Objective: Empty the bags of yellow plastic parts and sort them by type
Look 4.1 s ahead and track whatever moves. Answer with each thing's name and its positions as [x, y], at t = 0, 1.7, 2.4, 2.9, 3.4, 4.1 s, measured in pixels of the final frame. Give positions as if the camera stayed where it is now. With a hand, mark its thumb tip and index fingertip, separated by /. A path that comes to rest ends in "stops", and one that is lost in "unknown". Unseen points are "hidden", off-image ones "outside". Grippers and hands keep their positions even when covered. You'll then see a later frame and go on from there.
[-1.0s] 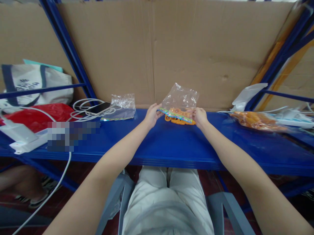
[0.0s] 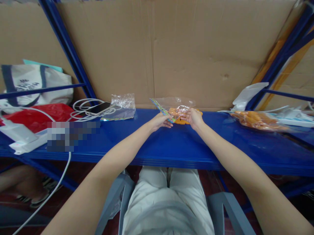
clear plastic bag with colorful header: [174, 110] [188, 112] [180, 122] [179, 126] [183, 115] [190, 107]
left hand: [173, 119]/[174, 117] [163, 102]/[169, 109] [165, 110]/[165, 111] [158, 107]/[162, 111] [170, 112]/[166, 117] [186, 133]/[193, 117]

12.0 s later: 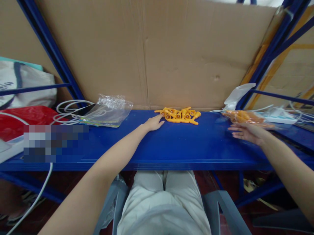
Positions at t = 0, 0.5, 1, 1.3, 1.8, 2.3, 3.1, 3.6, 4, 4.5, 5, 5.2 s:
clear plastic bag with colorful header: [249, 118] [249, 118] [248, 117] [247, 116] [203, 101] [172, 112] [171, 112] [167, 110] [169, 110] [171, 110] stops
batch of yellow plastic parts: [245, 117] [245, 117] [243, 117] [242, 116] [203, 101] [173, 112] [172, 112] [168, 110] [170, 110] stops
left hand: [164, 122]/[164, 116] [162, 122]/[163, 118] [161, 121]/[164, 120] [162, 122]/[165, 118] [155, 102]/[163, 108] [158, 108]/[162, 107] [158, 108]/[159, 105] [162, 109]/[161, 106] [152, 106]/[160, 110] [161, 109]/[162, 113] [162, 109]/[164, 107] [163, 111]/[166, 105]

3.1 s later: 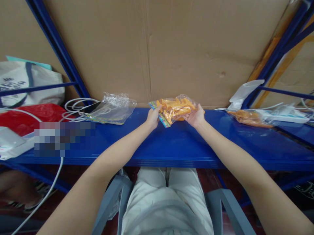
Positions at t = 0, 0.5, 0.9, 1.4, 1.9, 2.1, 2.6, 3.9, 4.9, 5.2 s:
clear plastic bag with colorful header: [174, 110] [171, 107] [173, 108] [174, 108] [175, 105] [175, 105] [177, 105] [175, 109] [178, 102] [177, 92]
left hand: [162, 105]/[162, 103] [165, 106]/[165, 104] [155, 103]/[163, 108] [165, 107]/[166, 111] [166, 107]/[168, 105] [166, 109]/[170, 103] [166, 104]/[168, 106] [170, 110]/[171, 110] [171, 109]/[176, 108] [168, 102]/[173, 101]
right hand: [197, 102]/[186, 103] [172, 111]/[173, 110] [178, 105]/[180, 103] [183, 108]/[184, 99] [181, 102]/[182, 98] [181, 102]/[181, 99] [184, 102]/[183, 102] [183, 105]/[184, 102] [188, 97]/[187, 90] [190, 97]/[188, 89]

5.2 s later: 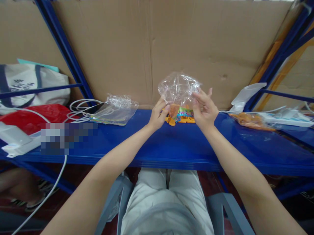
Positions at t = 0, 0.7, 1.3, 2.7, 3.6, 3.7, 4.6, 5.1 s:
clear plastic bag with colorful header: [179, 95] [174, 103] [179, 106] [174, 113] [176, 110] [178, 107] [180, 102] [179, 99]
left hand: [170, 104]/[175, 103] [161, 101]/[161, 106] [165, 103]/[164, 111] [156, 99]/[157, 106] [159, 97]/[163, 105] [159, 97]/[165, 105] [180, 115]/[179, 120] [179, 111]/[177, 111]
right hand: [192, 99]/[190, 91] [186, 106]/[187, 101] [185, 105]/[189, 107] [187, 105]/[188, 109] [191, 105]/[192, 108] [193, 104]/[194, 107] [193, 105]/[198, 105] [190, 108]/[194, 106]

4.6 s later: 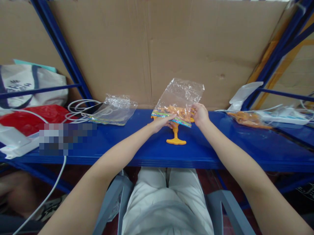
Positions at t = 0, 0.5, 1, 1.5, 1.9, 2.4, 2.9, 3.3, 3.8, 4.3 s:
clear plastic bag with colorful header: [179, 102] [177, 98] [181, 90] [182, 89] [181, 95] [181, 103] [181, 96] [184, 91] [188, 104] [185, 102]
left hand: [178, 114]/[177, 119] [177, 111]/[176, 111] [173, 113]/[171, 116] [172, 111]/[168, 117] [176, 112]/[170, 116] [169, 102]/[174, 114] [164, 106]/[169, 112] [167, 107]/[168, 113] [163, 115]/[169, 99] [165, 112]/[176, 103]
right hand: [192, 104]/[196, 104] [189, 108]/[192, 105] [191, 103]/[193, 106] [195, 103]/[197, 105] [195, 103]/[197, 104] [195, 104]/[196, 104] [197, 104]/[200, 105] [201, 102]/[203, 104] [208, 100]/[205, 100] [209, 97]/[207, 99]

